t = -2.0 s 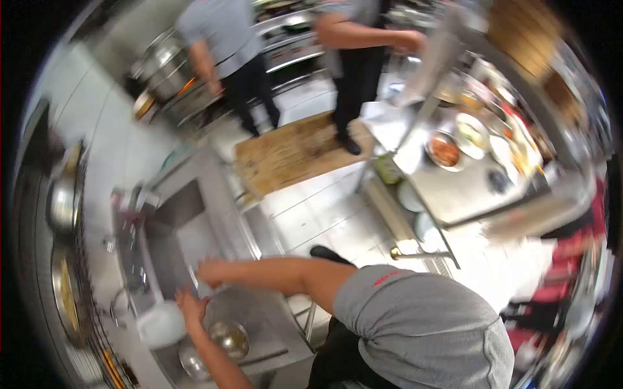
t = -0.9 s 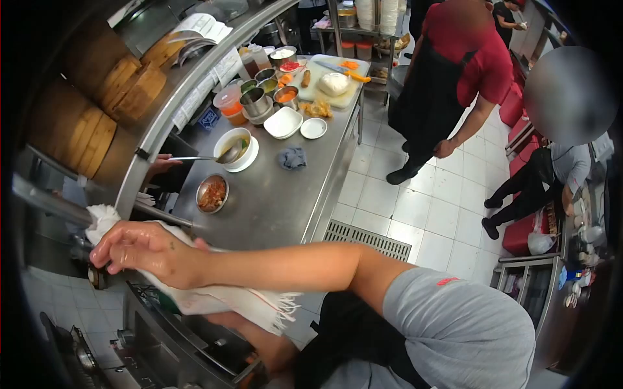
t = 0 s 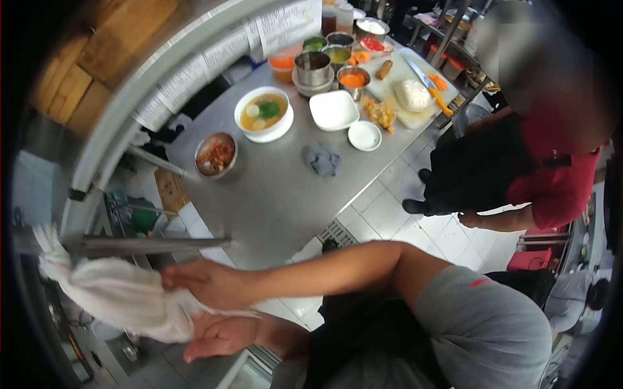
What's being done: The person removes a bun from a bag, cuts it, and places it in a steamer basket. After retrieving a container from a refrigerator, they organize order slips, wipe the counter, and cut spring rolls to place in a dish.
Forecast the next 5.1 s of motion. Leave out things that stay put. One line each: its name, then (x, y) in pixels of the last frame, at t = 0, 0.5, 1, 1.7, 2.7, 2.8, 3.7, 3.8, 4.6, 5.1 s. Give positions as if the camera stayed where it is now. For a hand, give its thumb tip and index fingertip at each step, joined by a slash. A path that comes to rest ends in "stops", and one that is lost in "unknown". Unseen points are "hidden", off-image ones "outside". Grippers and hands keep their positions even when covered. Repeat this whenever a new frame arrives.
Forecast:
white towel: (131, 297) (130, 302) (253, 186) stops
large white bun: (413, 94) (413, 94) (413, 94) (410, 92) (400, 156) (391, 146) (418, 96) stops
knife with orange handle: (428, 86) (428, 86) (428, 86) (428, 86) (428, 86) (428, 86) (443, 84) (445, 83) (383, 141) (435, 79)
grey-blue cloth: (322, 159) (322, 159) (322, 159) (322, 159) (322, 159) (322, 159) (322, 159) (322, 159) (381, 139) (330, 177)
clear plastic wrapper: (413, 94) (413, 94) (413, 94) (410, 92) (398, 157) (388, 148) (415, 99) stops
left hand: (180, 355)/(152, 309) (175, 362)/(135, 298) (311, 275)/(306, 269) (397, 151)/(397, 148) (383, 164)/(369, 144) (404, 154)/(388, 137) (418, 83)/(409, 71) (396, 92)/(384, 83) (376, 131)/(366, 131) (314, 165)/(299, 171)
right hand: (171, 283)/(154, 275) (183, 280)/(171, 301) (308, 278)/(302, 273) (404, 96)/(431, 80) (415, 168)/(424, 136) (411, 161)/(426, 124) (453, 97)/(453, 83) (460, 102)/(459, 89) (429, 134)/(419, 129) (463, 95)/(458, 84)

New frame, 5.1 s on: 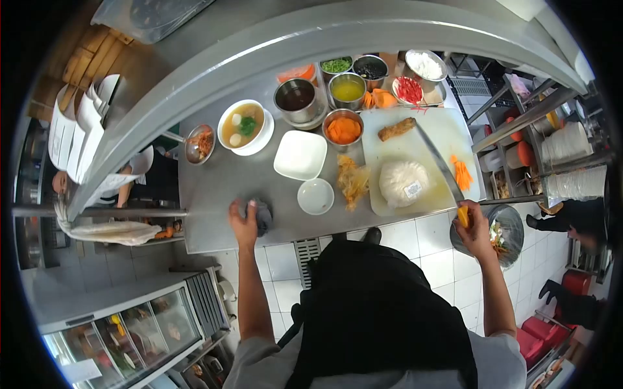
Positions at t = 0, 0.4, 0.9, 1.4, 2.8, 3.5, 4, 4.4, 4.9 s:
large white bun: (404, 183) (404, 183) hidden hidden (408, 181) (415, 179) stops
knife with orange handle: (446, 175) (454, 170) hidden hidden (439, 154) (418, 178) (414, 183) (410, 195) (463, 253)
clear plastic wrapper: (407, 186) (407, 186) hidden hidden (407, 185) (415, 181) stops
left hand: (250, 200)/(238, 197) (219, 170)/(224, 168) (198, 201)/(205, 198) (233, 218)/(239, 217) (407, 206)/(397, 170) (410, 183)/(400, 169) (409, 182)/(400, 166) (430, 177)/(421, 158) (424, 177)/(414, 157)
right hand: (457, 220)/(461, 204) (448, 192)/(457, 183) (423, 165)/(430, 154) (292, 117)/(295, 109) (441, 196)/(451, 173) (446, 211)/(451, 201) (442, 212)/(443, 206) (425, 205)/(425, 200) (488, 267)/(489, 263)

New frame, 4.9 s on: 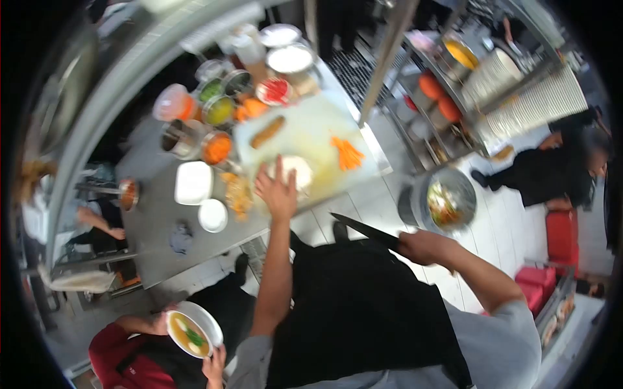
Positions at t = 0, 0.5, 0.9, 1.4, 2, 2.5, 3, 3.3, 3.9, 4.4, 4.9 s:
large white bun: (291, 175) (290, 182) (290, 182) (290, 182) (290, 182) (287, 181) (276, 181) (276, 183) (264, 218) (249, 255) (190, 262)
knife with orange handle: (375, 234) (316, 136) (315, 139) (304, 146) (316, 148) stops
clear plastic wrapper: (291, 175) (290, 182) (290, 182) (290, 182) (290, 182) (289, 185) (280, 184) (276, 183) (246, 209) (194, 279) (178, 276)
left hand: (295, 171)/(277, 156) (118, 227)/(103, 214) unknown
right hand: (397, 245)/(401, 239) (329, 168)/(330, 147) (323, 164)/(331, 147) (293, 162)/(292, 145) (287, 183)/(288, 153) (309, 160)/(311, 158) (291, 162)/(289, 158) (292, 160)/(270, 171) (281, 185)/(245, 201) (247, 221)/(225, 250) (182, 228)/(169, 256)

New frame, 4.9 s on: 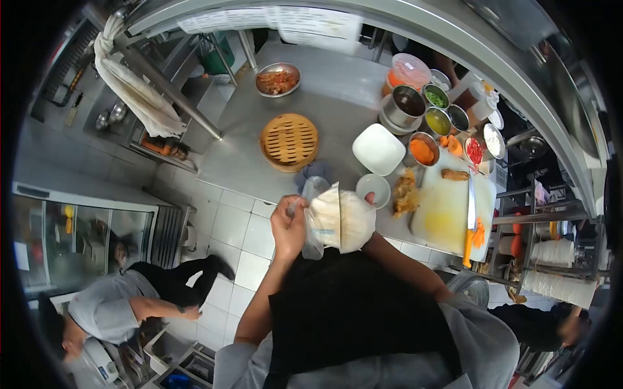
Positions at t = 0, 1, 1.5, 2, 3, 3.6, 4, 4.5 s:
large white bun: (341, 219) (305, 173) (293, 154) (276, 160) (287, 133) (287, 133) (312, 98) (338, 67)
wide bamboo steamer basket: (289, 142) (289, 142) (289, 142) (289, 142) (289, 142) (289, 139) (312, 108) (336, 76)
clear plastic wrapper: (314, 222) (263, 188) (250, 194) (248, 205) hidden hidden (277, 148) (376, 179)
left hand: (303, 200)/(306, 200) (250, 154)/(251, 155) (270, 168)/(261, 143) (264, 170)/(274, 152) (280, 159)/(272, 122) (272, 152)/(269, 127) (289, 122)/(292, 111) (378, 153)/(390, 145)
right hand: (381, 189)/(321, 193) (339, 143)/(284, 153) (317, 130)/(290, 131) (286, 139)/(294, 134) (294, 154)/(305, 114) (294, 168)/(309, 120) (327, 111)/(338, 97) (379, 190)/(390, 180)

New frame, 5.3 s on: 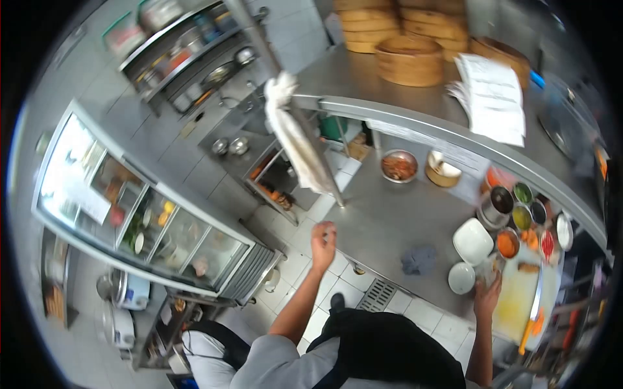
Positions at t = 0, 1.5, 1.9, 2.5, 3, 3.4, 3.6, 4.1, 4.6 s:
clear plastic wrapper: (490, 271) hidden hidden hidden hidden (493, 286) stops
glass refrigerator door: (141, 214) (93, 269) (90, 272) (85, 276) (131, 222) (177, 222) stops
small bamboo steamer basket: hidden (98, 198) (98, 199) (97, 201) (237, 206) (350, 238) (373, 241) (360, 216) (434, 160)
four dumplings: hidden (95, 196) (94, 196) (93, 196) (207, 199) (341, 239) (384, 254) (407, 262) (371, 236)
perforated metal disc: hidden hidden hidden hidden (239, 208) (349, 240) (361, 245) (393, 258) (369, 249)
left hand: (337, 229)/(335, 225) (123, 311)/(126, 313) unknown
right hand: (480, 281)/(500, 269) (127, 202)/(126, 194) unknown

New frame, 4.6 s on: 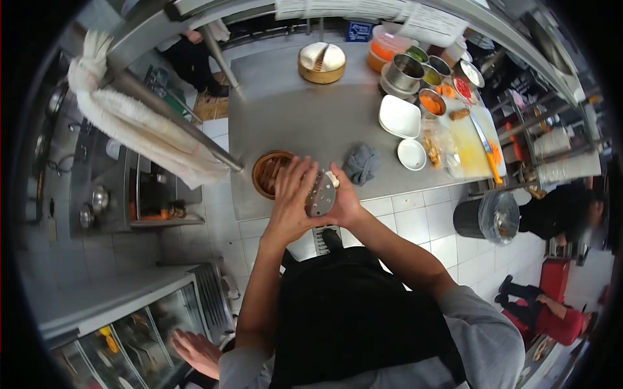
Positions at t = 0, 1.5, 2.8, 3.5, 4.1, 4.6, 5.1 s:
clear plastic wrapper: (446, 151) (446, 151) (435, 134) (492, 192) (480, 211) (461, 227) (421, 202)
four dumplings: (332, 179) hidden (263, 58) stops
perforated metal disc: (320, 194) hidden (435, 150) (445, 155) (452, 160) hidden hidden
fried food scraps: (432, 151) (432, 151) (435, 139) (460, 183) (477, 223) (458, 241) (411, 223)
left hand: (330, 206)/(309, 159) (271, 240)/(266, 225) (443, 147)/(432, 134) (492, 211)/(496, 184) (448, 145)/(452, 137) unknown
right hand: (335, 160)/(306, 167) (284, 95)/(285, 79) (436, 148)/(436, 142) (495, 188)/(486, 181) (483, 196)/(480, 199) (462, 201)/(460, 208) (423, 177)/(415, 176)

